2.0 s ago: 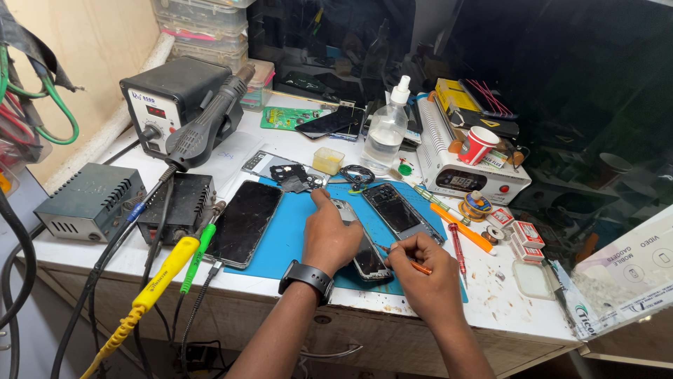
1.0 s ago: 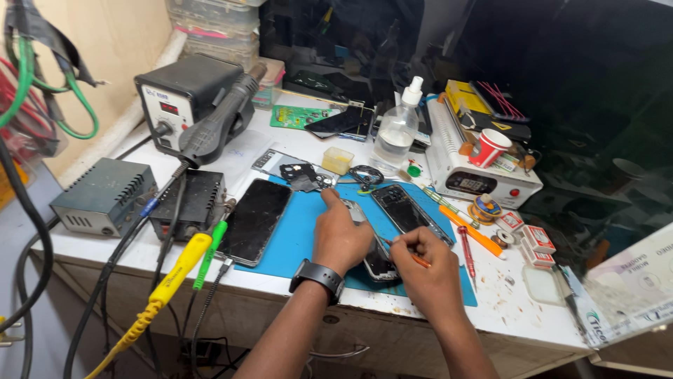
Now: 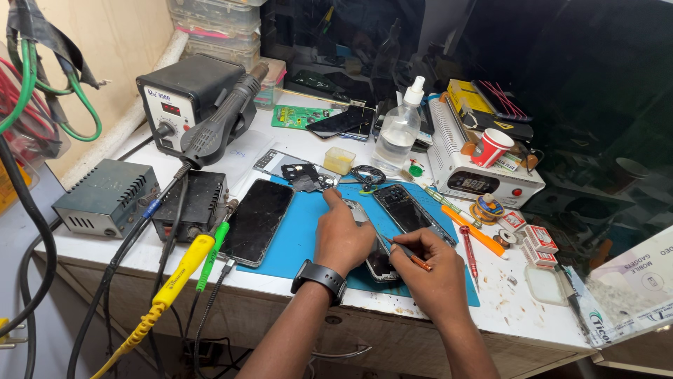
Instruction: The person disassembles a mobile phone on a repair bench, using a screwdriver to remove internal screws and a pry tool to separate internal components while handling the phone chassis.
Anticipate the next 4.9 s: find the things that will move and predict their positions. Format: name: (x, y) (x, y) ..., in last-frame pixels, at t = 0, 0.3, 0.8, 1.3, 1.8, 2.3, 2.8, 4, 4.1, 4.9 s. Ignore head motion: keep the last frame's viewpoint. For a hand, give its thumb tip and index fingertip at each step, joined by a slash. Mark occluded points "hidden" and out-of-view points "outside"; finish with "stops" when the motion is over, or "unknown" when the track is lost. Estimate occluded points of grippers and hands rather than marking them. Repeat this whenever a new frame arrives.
thin pry tool with orange end: (409, 255) (408, 257) (398, 252) (397, 248) (402, 250) (400, 249) (405, 251) (399, 245) stops
right hand: (394, 251)/(396, 244) (393, 253)/(394, 245) (385, 250)/(389, 239) (382, 244)/(386, 234) (387, 249)/(389, 241) (386, 247)/(388, 240) (391, 249)/(392, 243) (385, 241)/(386, 234) (384, 241)/(386, 233) (384, 235)/(387, 234)

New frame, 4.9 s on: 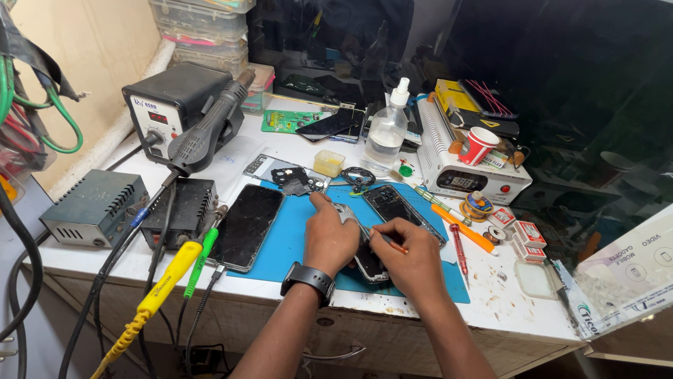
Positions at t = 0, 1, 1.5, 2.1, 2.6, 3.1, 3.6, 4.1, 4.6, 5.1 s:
silver phone chassis with black panel: (363, 244) (369, 280) (367, 274) (340, 267) (371, 282) stops
thin pry tool with orange end: (389, 241) (411, 276) (410, 271) (387, 272) (409, 279) (410, 281) (409, 285) (415, 290) (397, 284) (405, 289)
left hand: (349, 220)/(326, 204) (362, 243)/(333, 231) (364, 237)/(336, 228) (340, 234)/(318, 228) (357, 241)/(344, 232) (356, 243)/(342, 232) stops
right hand: (372, 235)/(376, 234) (392, 261)/(394, 271) (392, 255)/(396, 266) (374, 265)/(377, 264) (393, 268)/(394, 267) (391, 269)/(392, 272) (392, 270)/(395, 276) (396, 283)/(395, 274) (383, 278)/(386, 267) (386, 282)/(389, 268)

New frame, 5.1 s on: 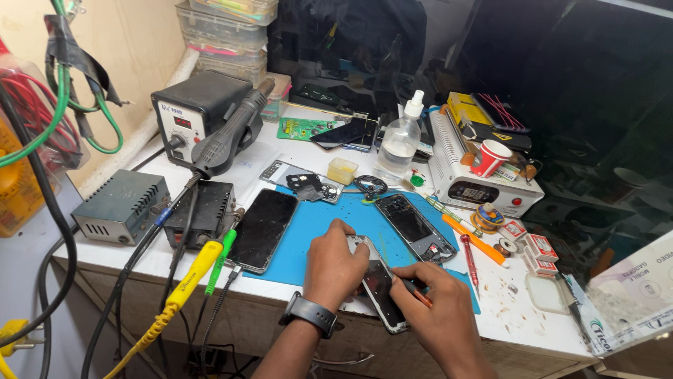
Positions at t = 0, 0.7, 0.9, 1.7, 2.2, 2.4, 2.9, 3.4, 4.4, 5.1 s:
silver phone chassis with black panel: (379, 283) (376, 281) (379, 283) (381, 282) (380, 284) (380, 283) (380, 283) (379, 285) (370, 279) (366, 269)
thin pry tool with orange end: (412, 288) (405, 279) (415, 287) (418, 274) (421, 273) (414, 270) (414, 270) (414, 272) (463, 220) (468, 297)
green and white toothbrush: (448, 211) (448, 211) (448, 211) (448, 211) (448, 211) (448, 211) (448, 211) (448, 211) (442, 206) (413, 280)
left hand: (363, 243)/(349, 233) (361, 243)/(348, 234) (364, 242)/(350, 232) (363, 245)/(350, 235) (362, 245)/(349, 235) (362, 247)/(349, 237) (363, 245)/(350, 236) (362, 247)/(350, 236) (360, 235)/(352, 223) (352, 226)/(343, 217)
right hand: (394, 282)/(398, 269) (392, 275)/(395, 265) (398, 279)/(401, 270) (398, 266)/(397, 265) (400, 259)/(397, 267) (398, 259)/(398, 266) (397, 258)/(397, 267) (394, 262)/(395, 269) (461, 215)/(460, 210) (450, 292)/(454, 285)

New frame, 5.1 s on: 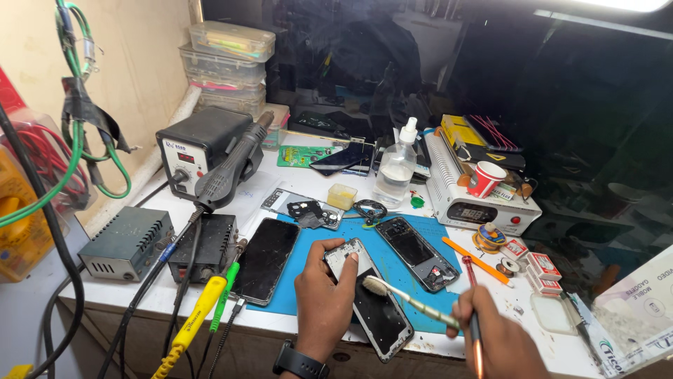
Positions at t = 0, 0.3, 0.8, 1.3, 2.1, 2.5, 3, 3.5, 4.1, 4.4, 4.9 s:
silver phone chassis with black panel: (369, 298) (366, 294) (403, 331) (382, 313) (381, 303) stops
thin pry tool with orange end: (474, 321) (483, 319) (499, 315) (517, 311) (429, 302) (431, 303) (429, 310) (430, 309) (414, 294) stops
green and white toothbrush: (417, 305) (441, 345) (455, 346) (478, 279) (497, 299) stops
left hand: (353, 255)/(345, 246) (350, 254)/(340, 245) (368, 285)/(358, 263) (360, 266)/(348, 257) stops
right hand: (456, 317)/(460, 310) (466, 342)/(477, 349) (485, 329)/(506, 341) (486, 285)/(519, 290) (412, 292)/(411, 296) (411, 292)/(411, 295) (411, 294)/(415, 306) (411, 293)/(415, 305) (397, 279)/(401, 292) (398, 281)/(404, 293) (392, 288)/(398, 282)

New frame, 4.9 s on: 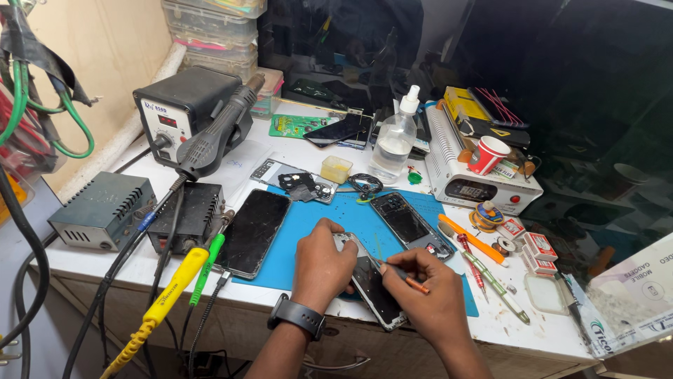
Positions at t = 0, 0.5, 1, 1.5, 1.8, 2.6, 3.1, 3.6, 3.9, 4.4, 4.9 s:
thin pry tool with orange end: (405, 277) (403, 280) (391, 269) (390, 262) (407, 279) (408, 281) (402, 276) (407, 283) stops
right hand: (385, 266)/(391, 260) (384, 272)/(392, 269) (375, 260)/(383, 257) (372, 258)/(380, 256) (389, 274)/(390, 270) (390, 275)/(391, 272) (383, 271)/(386, 267) (388, 275)/(393, 273) stops

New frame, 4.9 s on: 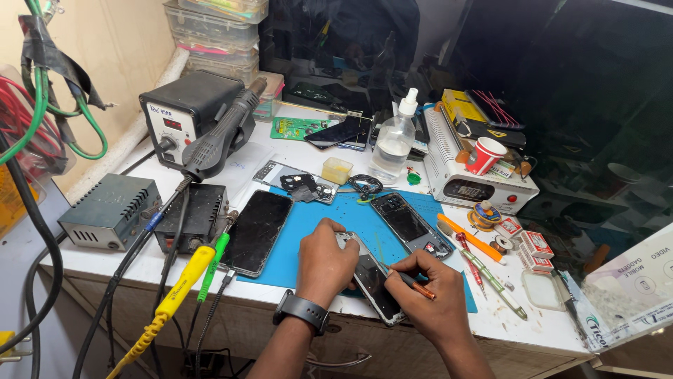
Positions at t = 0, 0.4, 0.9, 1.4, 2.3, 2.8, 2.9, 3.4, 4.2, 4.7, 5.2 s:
thin pry tool with orange end: (410, 282) (409, 282) (406, 280) (405, 282) (405, 281) (399, 273) (398, 270) (407, 276) stops
right hand: (392, 274)/(396, 273) (391, 275)/(397, 274) (387, 273)/(390, 269) (386, 272)/(392, 271) (386, 270)/(391, 270) (382, 266)/(386, 263) (381, 266)/(385, 263) (384, 267)/(387, 262) (383, 264)/(389, 262) (387, 263)/(391, 263) (387, 264)/(385, 256)

